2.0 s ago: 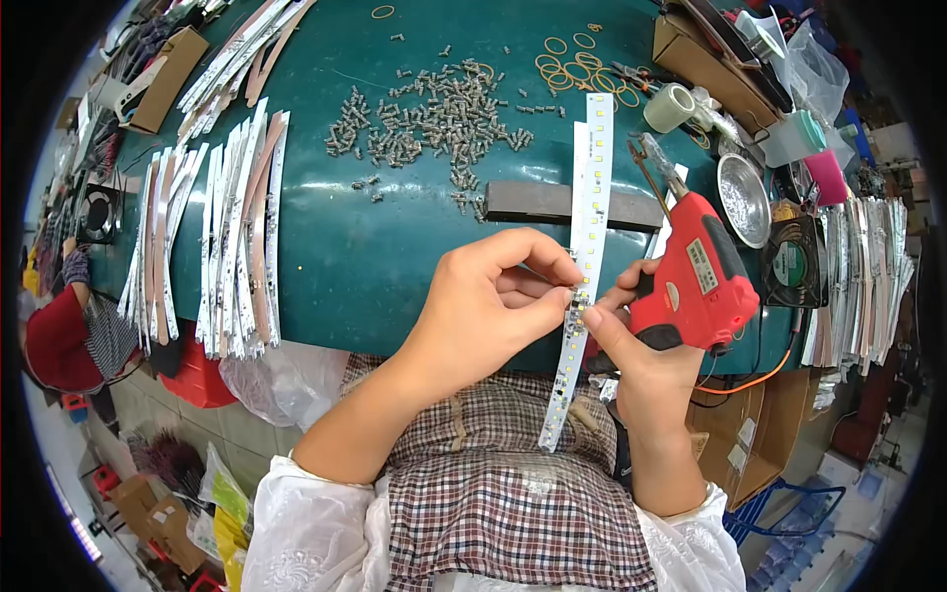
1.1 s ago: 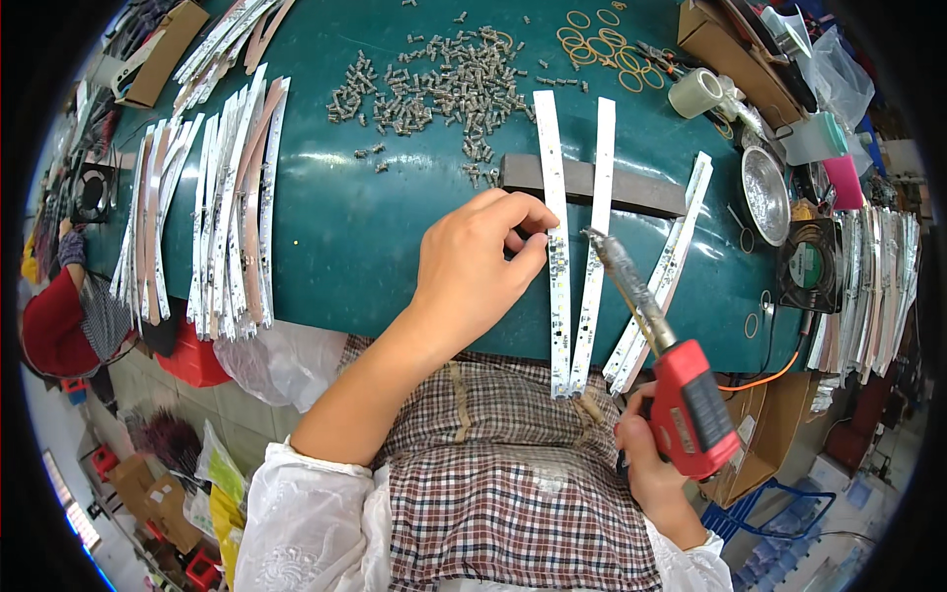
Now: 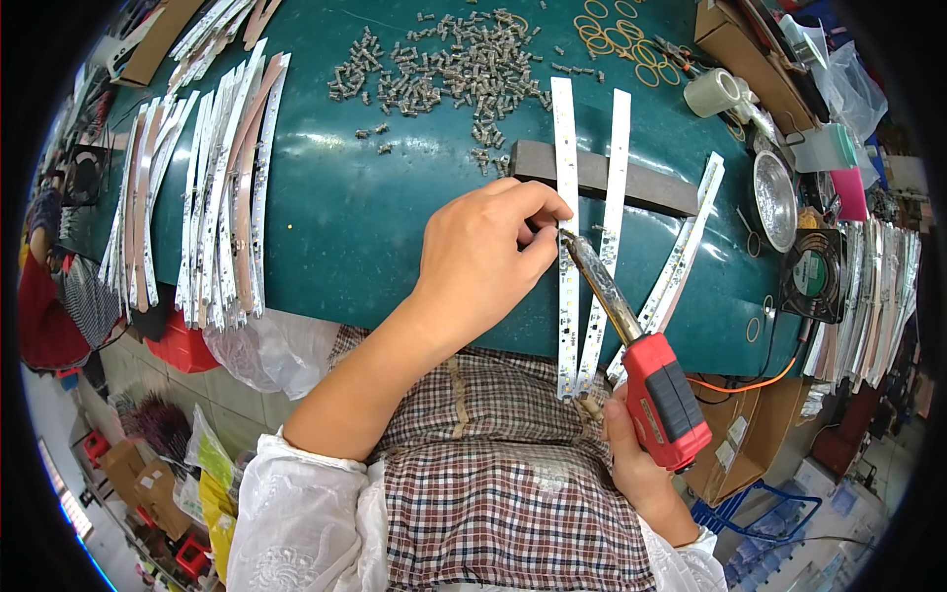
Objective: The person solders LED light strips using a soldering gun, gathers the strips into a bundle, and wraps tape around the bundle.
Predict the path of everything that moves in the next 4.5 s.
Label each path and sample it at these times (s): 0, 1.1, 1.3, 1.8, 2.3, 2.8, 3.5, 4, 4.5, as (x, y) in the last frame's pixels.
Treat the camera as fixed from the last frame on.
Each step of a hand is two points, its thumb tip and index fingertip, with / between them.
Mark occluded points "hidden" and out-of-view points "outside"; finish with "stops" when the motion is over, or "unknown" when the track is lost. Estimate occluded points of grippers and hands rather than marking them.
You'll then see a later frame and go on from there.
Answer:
red soldering gun: (654, 377) (734, 253) (760, 261) (729, 253) (757, 264) (786, 281) (752, 273) (753, 274) (742, 279)
white LED strip: (568, 241) (606, 246) stops
white LED strip: hidden (697, 273) (720, 280) (692, 260) (699, 265) (681, 250) (646, 249) (646, 256) (628, 257)
left hand: (548, 232)/(556, 214) (600, 274)/(602, 220) (553, 232)/(552, 196) (375, 111)/(361, 114) (380, 113)/(366, 115) (608, 251)/(607, 237) (623, 264)/(623, 268) (626, 266)/(620, 270) (617, 263)/(613, 257)
right hand: (601, 407)/(611, 396) (705, 281)/(742, 263) (723, 280)/(762, 268) (692, 278)/(737, 259) (701, 286)/(740, 270) (690, 308)/(736, 265) (653, 303)/(694, 264) (647, 305)/(692, 264) (634, 307)/(679, 268)

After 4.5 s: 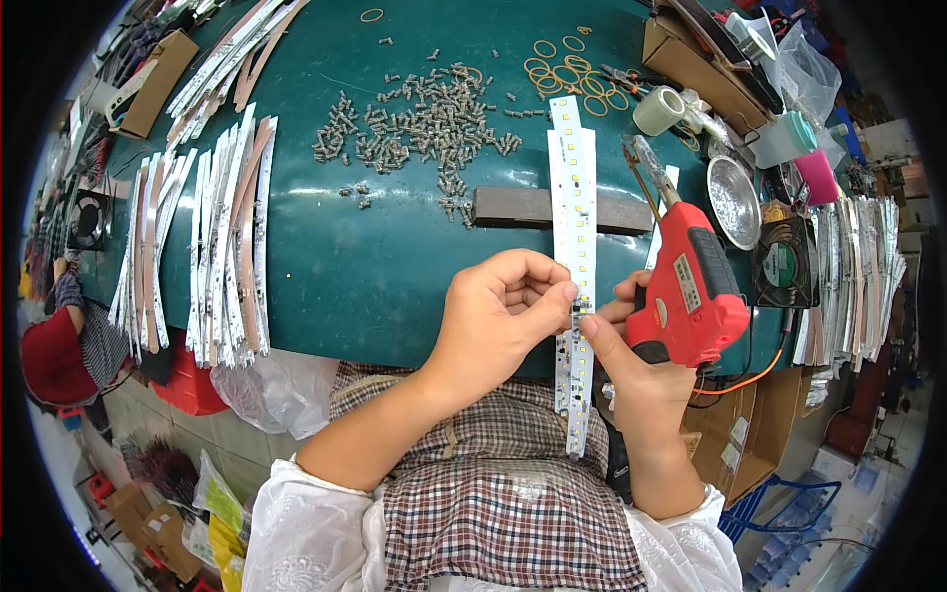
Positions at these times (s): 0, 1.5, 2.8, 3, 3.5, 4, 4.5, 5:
red soldering gun: (690, 281) (636, 381) (696, 272) (679, 251) (770, 299) (783, 324) (763, 311) (751, 305)
white LED strip: (580, 278) (526, 270) (527, 269) (532, 269) (553, 266) stops
white LED strip: hidden (648, 282) (648, 282) (648, 282) (711, 278) (708, 287) (673, 285) (658, 285)
left hand: (570, 285)/(567, 280) (511, 256)/(522, 240) (515, 269)/(524, 240) (530, 289)/(534, 239) (446, 194)/(436, 191) (415, 171)/(406, 166) (415, 177)/(407, 188) (497, 221)/(501, 212)
right hand: (589, 321)/(630, 281) (587, 408)/(593, 400) (663, 301)/(701, 284) (656, 284)/(692, 255) (711, 303)/(748, 287) (706, 332)/(745, 305) (671, 339)/(720, 296) (659, 335)/(706, 290)

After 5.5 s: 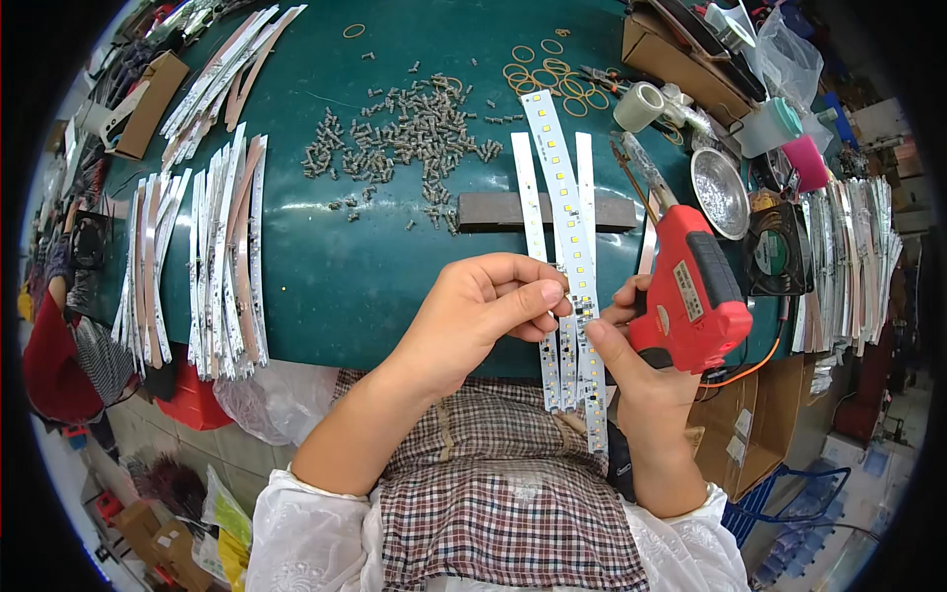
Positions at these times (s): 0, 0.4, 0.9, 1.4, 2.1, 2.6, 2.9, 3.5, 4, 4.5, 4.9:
red soldering gun: (688, 284) (687, 287) (679, 284) (677, 294) (681, 292) (686, 301) (705, 367) (621, 384) (617, 382) (618, 381) (653, 389)
white LED strip: (579, 269) (577, 272) (582, 277) (576, 283) (579, 288) (537, 277) (508, 277) stops
left hand: (554, 284)/(560, 284) (557, 285)/(562, 294) (558, 287)/(563, 298) (563, 295)/(558, 301) (561, 295)/(563, 291) (525, 274)/(524, 271) (492, 274)/(483, 257) (489, 271)/(496, 254) stops
right hand: (592, 327)/(631, 284) (591, 328)/(632, 287) (587, 329)/(619, 293) (580, 336)/(619, 291) (581, 333)/(622, 291) (587, 342)/(623, 301) (633, 390)/(655, 353) (573, 415)/(583, 403) (568, 415)/(578, 397) (569, 413)/(578, 396) (596, 410)/(603, 399)

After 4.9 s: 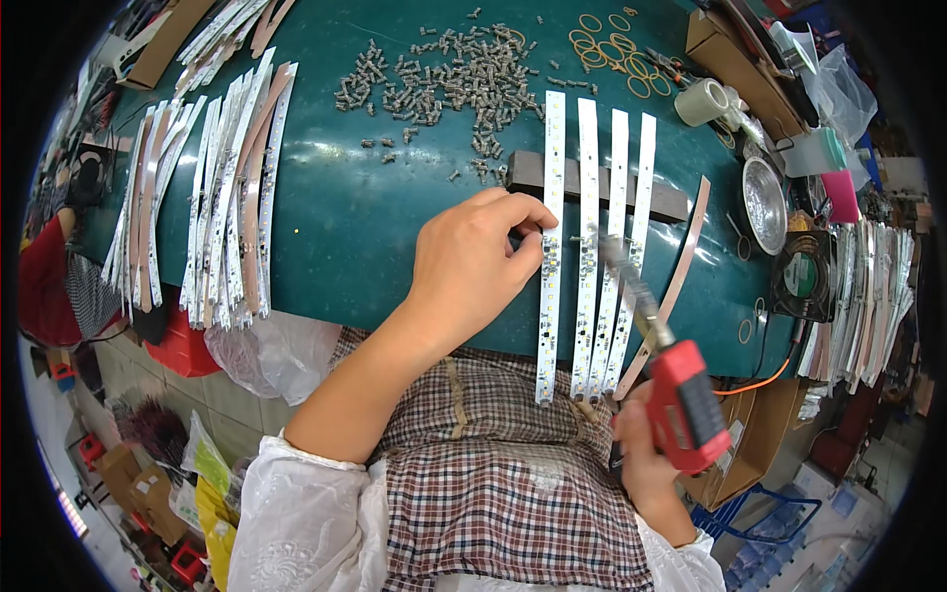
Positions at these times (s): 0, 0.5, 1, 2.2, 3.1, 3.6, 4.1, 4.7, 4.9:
red soldering gun: (681, 391) (696, 262) (779, 311) (759, 308) (743, 307) (692, 303) (699, 318) (677, 388) (658, 386)
white LED strip: (675, 290) (675, 290) (723, 295) (719, 286) (676, 285) (644, 268) (546, 244) stops
left hand: (531, 238)/(544, 221) (532, 248)/(541, 223) (524, 234)/(525, 202) (603, 264)/(602, 248) (625, 292)/(620, 271) (594, 283)/(592, 266) (519, 229)/(516, 219) (521, 233)/(526, 217) (524, 233)/(534, 216)
right hand: (621, 404)/(629, 393) (670, 289)/(712, 272) (720, 317)/(753, 300) (663, 328)/(707, 292) (640, 329)/(685, 293) (619, 326)/(661, 298) (636, 341)/(674, 314) (614, 410)/(629, 392) (601, 408)/(615, 395)

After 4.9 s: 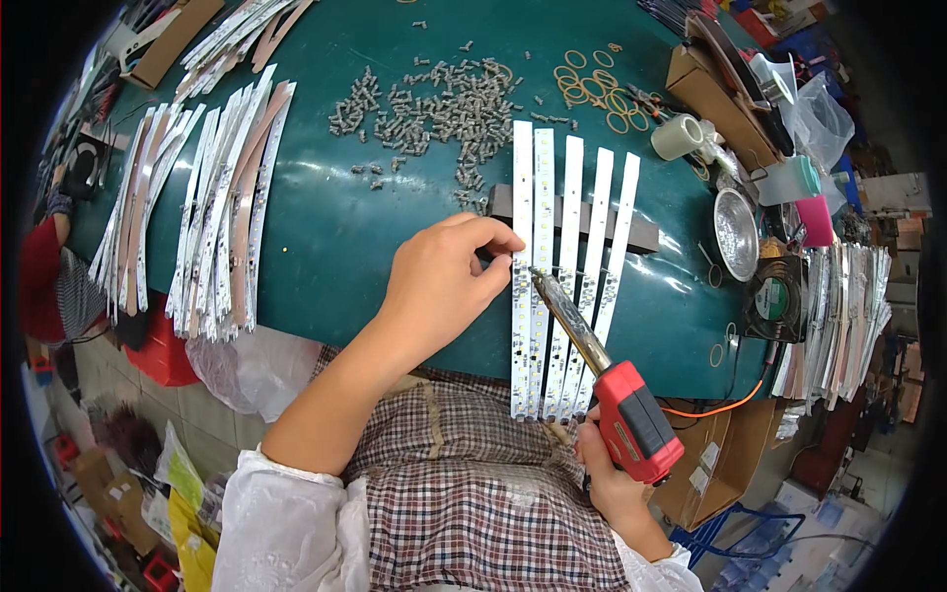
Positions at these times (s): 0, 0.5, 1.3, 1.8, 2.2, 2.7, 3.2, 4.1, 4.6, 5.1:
red soldering gun: (629, 407) (617, 393) (656, 405) (744, 349) (734, 335) stops
white LED strip: (613, 287) (613, 287) (613, 287) (613, 287) (613, 287) (609, 281) (580, 294) (520, 250) (313, 203) (234, 182)
white LED strip: (521, 272) (523, 271) (523, 270) (507, 267) (504, 263) (507, 270) (517, 283) (434, 245) (271, 203) (208, 200)
left hand: (502, 261)/(511, 246) (502, 261)/(511, 245) (505, 262)/(512, 245) (488, 260)/(498, 247) (488, 264)/(494, 245) (492, 309)/(467, 269) (515, 343)/(495, 323) (464, 320)/(433, 306) (317, 270)/(288, 265) (231, 244)/(216, 237)
right hand: (574, 429)/(587, 417) (566, 415)/(575, 412) (595, 418)/(601, 412) (748, 343)/(734, 334) (734, 346)/(710, 356) (577, 307)/(605, 287) (558, 319)/(577, 297) (497, 307)/(508, 264) (329, 242)/(357, 202) (236, 233)/(265, 185)

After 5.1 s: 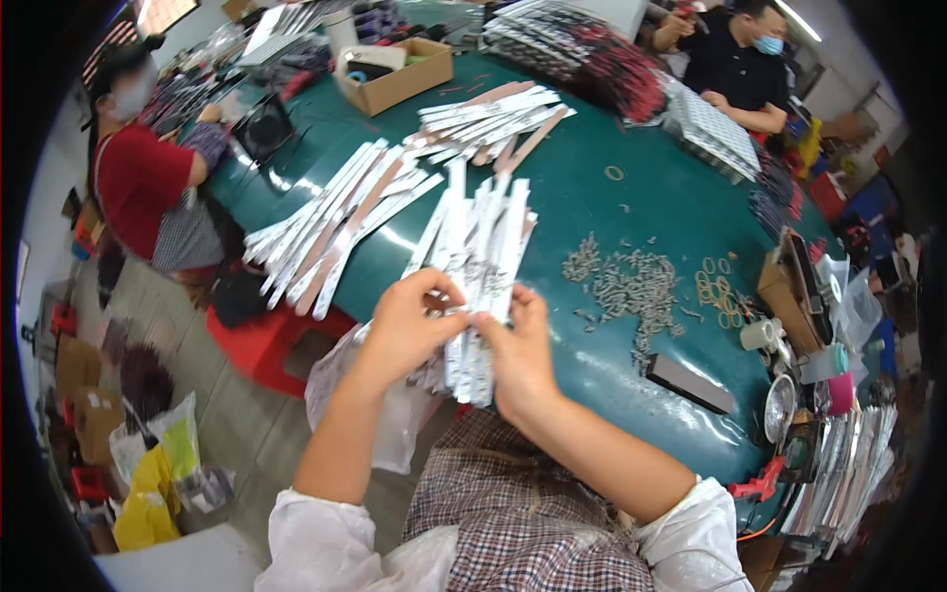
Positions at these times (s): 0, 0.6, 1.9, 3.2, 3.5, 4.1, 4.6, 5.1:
bundle of white and copper LED strips: (337, 222) (337, 222) (334, 214) (342, 267) (330, 286) (297, 270) (259, 160) (269, 104)
left hand: (467, 320)/(452, 306) (407, 315)/(401, 295) (364, 271)/(339, 250) (265, 268)/(280, 282) (259, 299)/(299, 311) (212, 285)/(226, 280) (281, 185)/(272, 164) (309, 149)/(296, 117)
right hand: (478, 315)/(504, 288) (464, 331)/(465, 303) (496, 329)/(444, 283) (345, 290)/(296, 258) (337, 310)/(308, 290) (294, 317)/(252, 273) (280, 205)/(299, 142) (283, 138)/(318, 87)

